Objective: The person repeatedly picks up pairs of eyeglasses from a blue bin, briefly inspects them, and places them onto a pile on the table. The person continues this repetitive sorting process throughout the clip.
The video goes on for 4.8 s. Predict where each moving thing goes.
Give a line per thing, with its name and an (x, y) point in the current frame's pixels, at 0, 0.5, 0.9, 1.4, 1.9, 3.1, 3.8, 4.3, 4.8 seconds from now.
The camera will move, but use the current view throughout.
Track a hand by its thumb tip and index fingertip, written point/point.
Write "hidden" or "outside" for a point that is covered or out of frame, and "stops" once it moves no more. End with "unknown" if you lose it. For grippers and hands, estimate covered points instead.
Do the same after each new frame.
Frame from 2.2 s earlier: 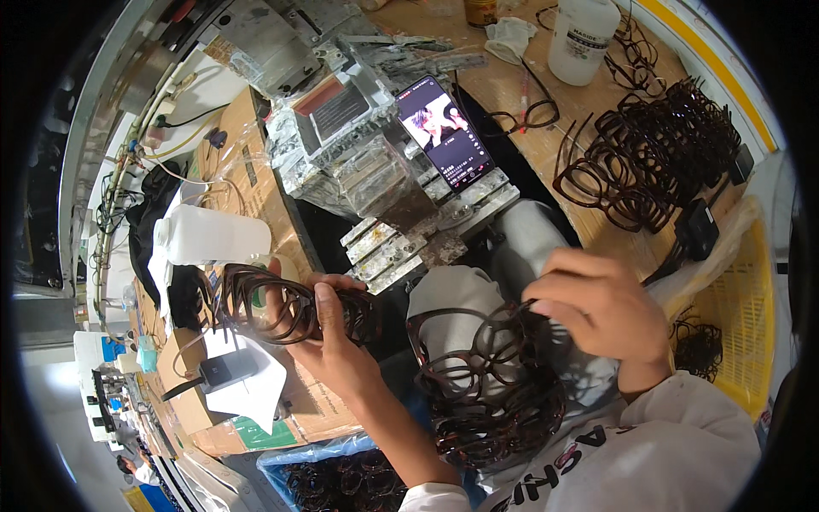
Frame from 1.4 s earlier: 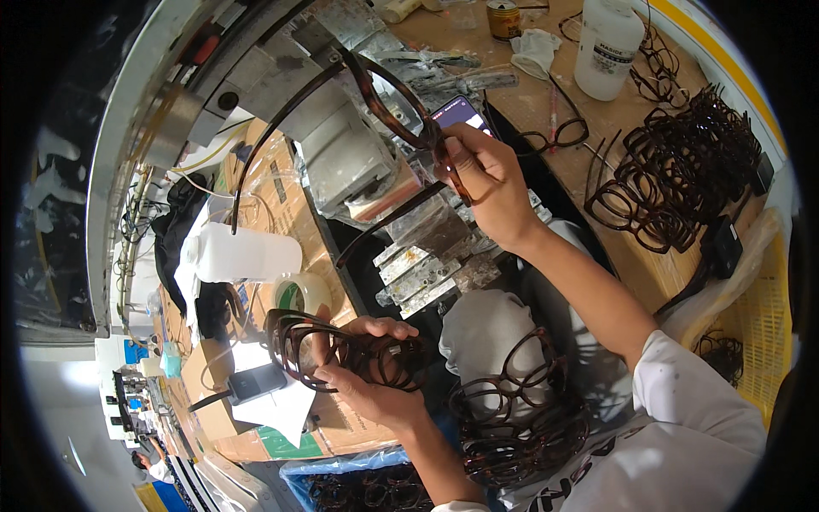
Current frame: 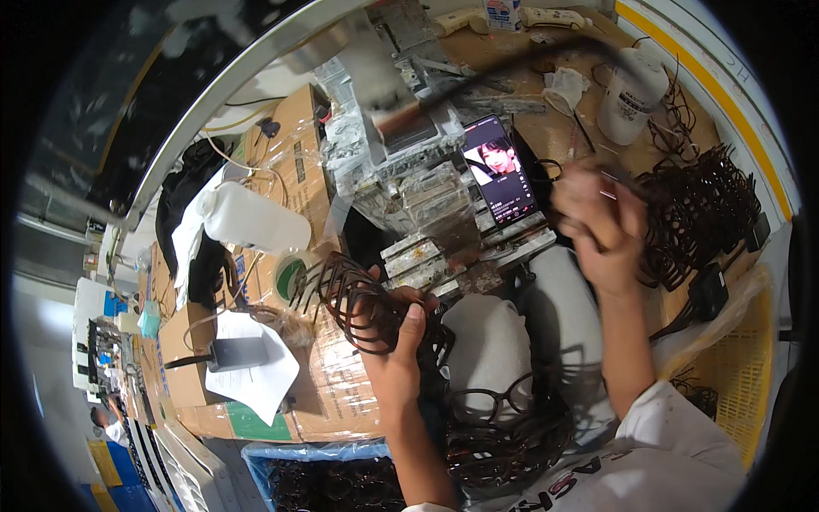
stack of brown eyeglass frames: (374, 311) (367, 331) (339, 356) (309, 498) outside outside hidden hidden hidden
brown eyeglass frame: (601, 141) (473, 126) (455, 401) hidden hidden hidden hidden hidden hidden
brown eyeglass frame: (499, 399) (499, 399) hidden hidden hidden hidden (492, 376) (494, 364) (527, 132)
left hand: (417, 310)/(369, 275) (336, 336)/(387, 314) (271, 390)/(349, 295) outside/(287, 489) outside outside (438, 457)/(389, 420) (510, 450)/(480, 422) (486, 386)/(467, 356)
right hand: (568, 200)/(561, 183) (488, 158)/(474, 166) (516, 308)/(495, 309) (484, 361)/(445, 343) (567, 283)/(544, 251) (550, 287)/(538, 254) (520, 368)/(517, 356) (514, 343)/(514, 334) (545, 172)/(532, 189)

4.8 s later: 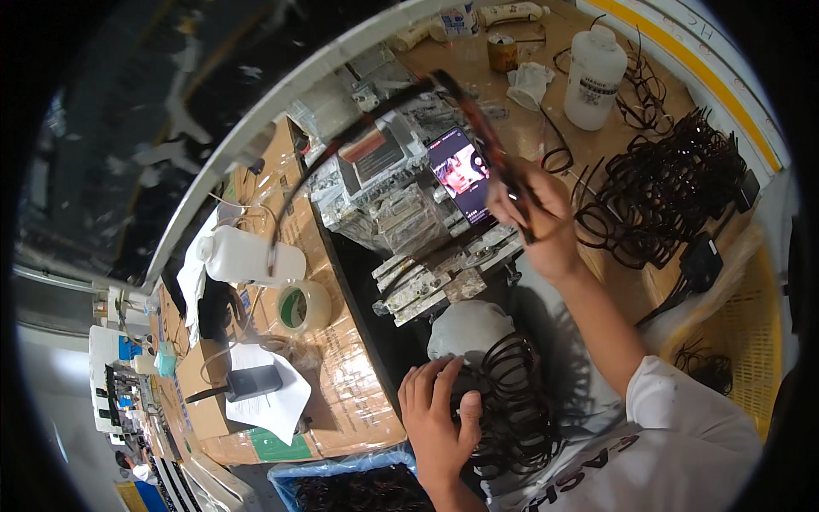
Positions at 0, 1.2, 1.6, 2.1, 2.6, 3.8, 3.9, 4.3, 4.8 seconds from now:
brown eyeglass frame: (484, 141) (299, 385) (330, 372) (313, 346) hidden hidden hidden hidden hidden
brown eyeglass frame: (502, 365) (517, 320) (416, 147) (382, 344) hidden hidden hidden hidden hidden
stack of brown eyeglass frames: hidden hidden hidden hidden (322, 362) (362, 342) (353, 348) (319, 371) (341, 363)
brown eyeglass frame: hidden hidden (480, 373) (480, 373) (483, 373) (403, 335) hidden hidden hidden
brown eyeglass frame: hidden hidden hidden hidden hidden (493, 402) (493, 402) (520, 169) (431, 156)
left hand: (481, 386)/(459, 361) (280, 403)/(257, 358) (331, 366)/(314, 329) (309, 387)/(325, 297) (328, 354)/(294, 319) (415, 341)/(338, 299) (393, 344)/(321, 308) (331, 360)/(289, 338) (297, 384)/(307, 319)
right hand: (503, 179)/(494, 196) (540, 263)/(533, 251) (447, 170)/(434, 183) (469, 291)/(464, 282) (517, 341)/(520, 326) (485, 321)/(479, 302) (511, 347)/(511, 319) (526, 187)/(510, 193) (461, 175)/(447, 181)

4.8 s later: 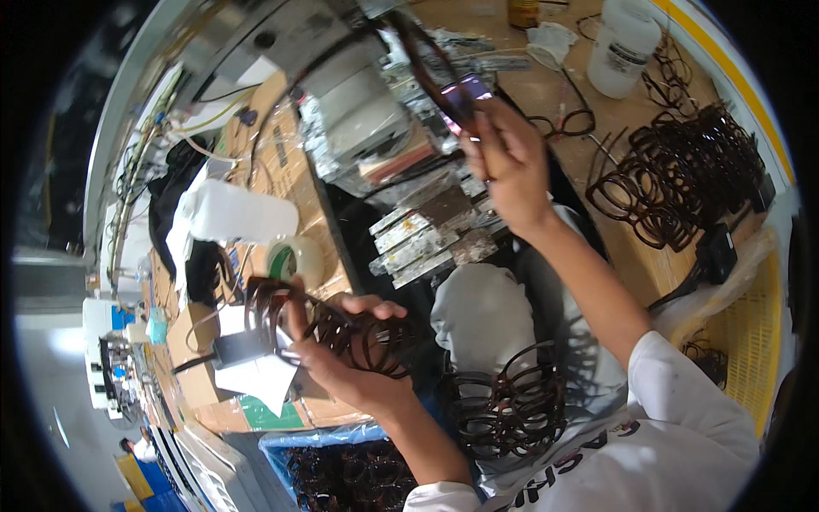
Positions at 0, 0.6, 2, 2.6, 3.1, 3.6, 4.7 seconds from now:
stack of brown eyeglass frames: (333, 333) (338, 326) (353, 335) (351, 330) (367, 335) (361, 332) (313, 506)
brown eyeglass frame: (450, 92) (548, 375) hidden hidden hidden hidden hidden
brown eyeglass frame: (502, 374) (502, 374) (432, 96) (414, 330) hidden hidden hidden
brown eyeglass frame: hidden hidden (504, 386) (504, 386) (499, 379) (503, 377) (517, 333)
left hand: (283, 358)/(295, 281) (272, 377)/(334, 265) (297, 379)/(329, 285) (422, 335)/(317, 284) (407, 325)/(364, 305) (389, 333)/(376, 307) (314, 505)/(296, 483)
right hand: (480, 122)/(463, 128) (574, 314)/(568, 294) (464, 121)/(450, 124) (481, 311)/(471, 293) (538, 393)/(541, 375) (543, 370)/(549, 356) (546, 316)/(550, 308)

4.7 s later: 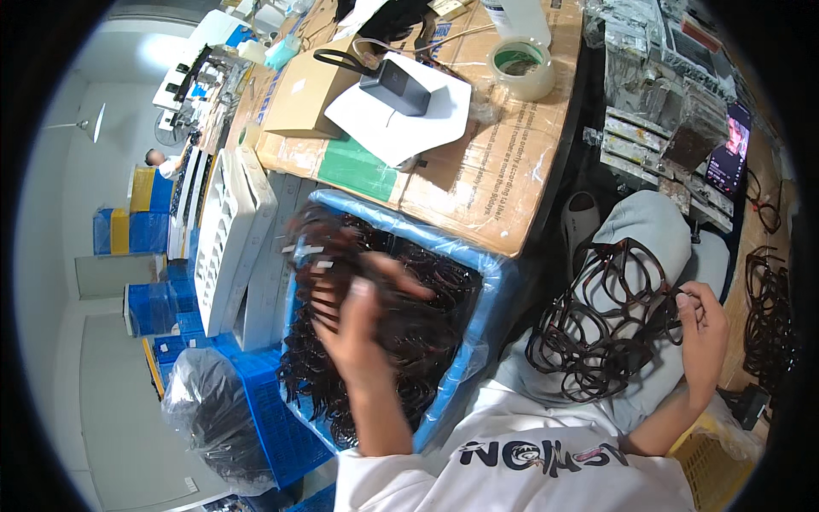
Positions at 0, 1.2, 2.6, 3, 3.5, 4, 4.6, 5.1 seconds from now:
stack of brown eyeglass frames: (358, 282) (407, 272) (402, 274) (417, 280) (417, 280) hidden hidden hidden
brown eyeglass frame: (646, 288) (645, 290) (647, 291) (648, 292) (658, 313) (705, 315) hidden (726, 85)
left hand: (370, 280)/(365, 242) (400, 226)/(410, 241) (377, 242)/(365, 240) (375, 248)/(367, 239) (389, 261)/(365, 235) (437, 289)/(398, 246) (437, 262)/(408, 236) (598, 227)/(578, 180)
right hand: (681, 295)/(684, 294) (678, 293)/(679, 289) (677, 294)/(679, 292) (677, 294)/(678, 293) (687, 303)/(690, 300) (751, 315)/(747, 312) unknown

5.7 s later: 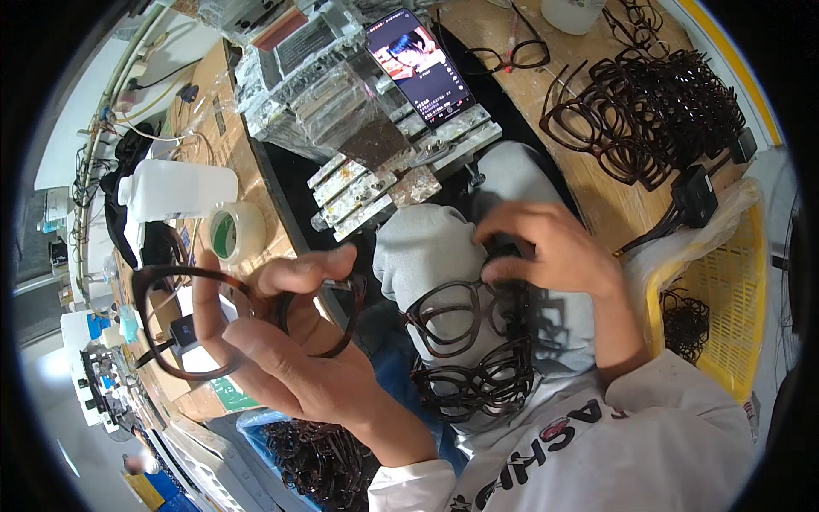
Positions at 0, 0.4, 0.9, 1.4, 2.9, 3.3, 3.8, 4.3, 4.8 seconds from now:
brown eyeglass frame: (243, 314) (243, 328) (260, 294) hidden hidden hidden hidden hidden hidden
brown eyeglass frame: (476, 301) (535, 109) (323, 29) (361, 292) hidden hidden hidden hidden hidden
brown eyeglass frame: hidden (472, 325) (472, 325) hidden (404, 98) (334, 357) hidden hidden hidden
stack of brown eyeglass frames: hidden hidden hidden (327, 289) (254, 303) (290, 374) (307, 340) (283, 334) (335, 256)
brown eyeglass frame: hidden hidden hidden hidden hidden (469, 384) (471, 354) outside (357, 37)
left hand: (213, 349)/(202, 256) (221, 345)/(207, 290) (244, 313)/(240, 254) (453, 301)/(330, 215) (202, 356)/(245, 235) (320, 339)/(257, 288) (317, 307)/(267, 292) (334, 299)/(276, 282) (410, 263)/(385, 236)
right hand: (485, 262)/(483, 233) (541, 84)/(520, 78) (362, 41)/(351, 54) (449, 247)/(448, 231) (423, 79)/(409, 93) (484, 282)/(474, 260) (505, 312)/(506, 301) (475, 35)/(441, 51) (401, 73)/(404, 92)

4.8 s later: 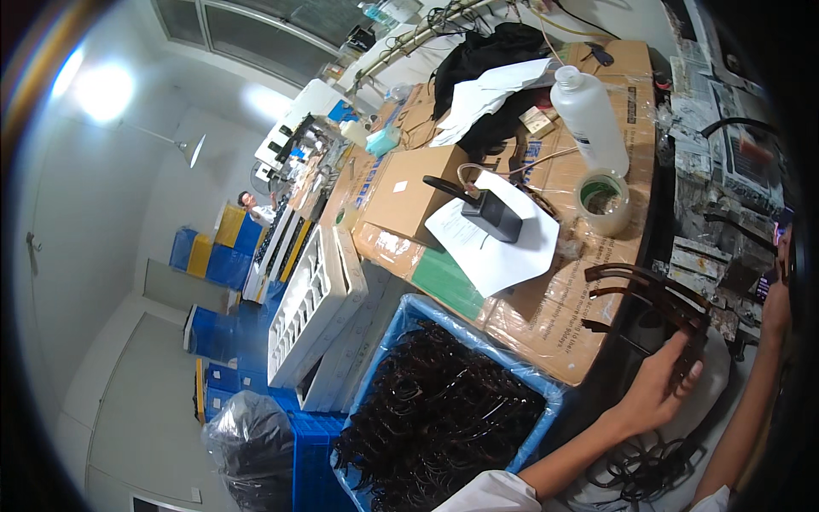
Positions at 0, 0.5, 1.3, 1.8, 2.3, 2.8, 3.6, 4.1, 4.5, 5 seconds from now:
stack of brown eyeglass frames: (665, 307) (671, 302) (694, 366) (614, 351) (610, 332) (624, 353) (657, 340) (640, 343) (723, 375) (361, 432)
brown eyeglass frame: hidden hidden hidden (645, 450) (734, 462) (775, 196) hidden (680, 441) hidden hidden
left hand: (695, 365)/(698, 333) (695, 357)/(687, 311) (705, 469)/(714, 341) (666, 363)/(650, 321) (648, 339)/(619, 296) (658, 357)/(635, 311) (603, 323)/(674, 266) (547, 368)/(670, 299) (712, 469)/(719, 366) (383, 430)/(349, 396)
right hand: (769, 250)/(759, 258) (784, 254)/(778, 252) (701, 425)/(715, 395) (669, 456)/(683, 436) unknown

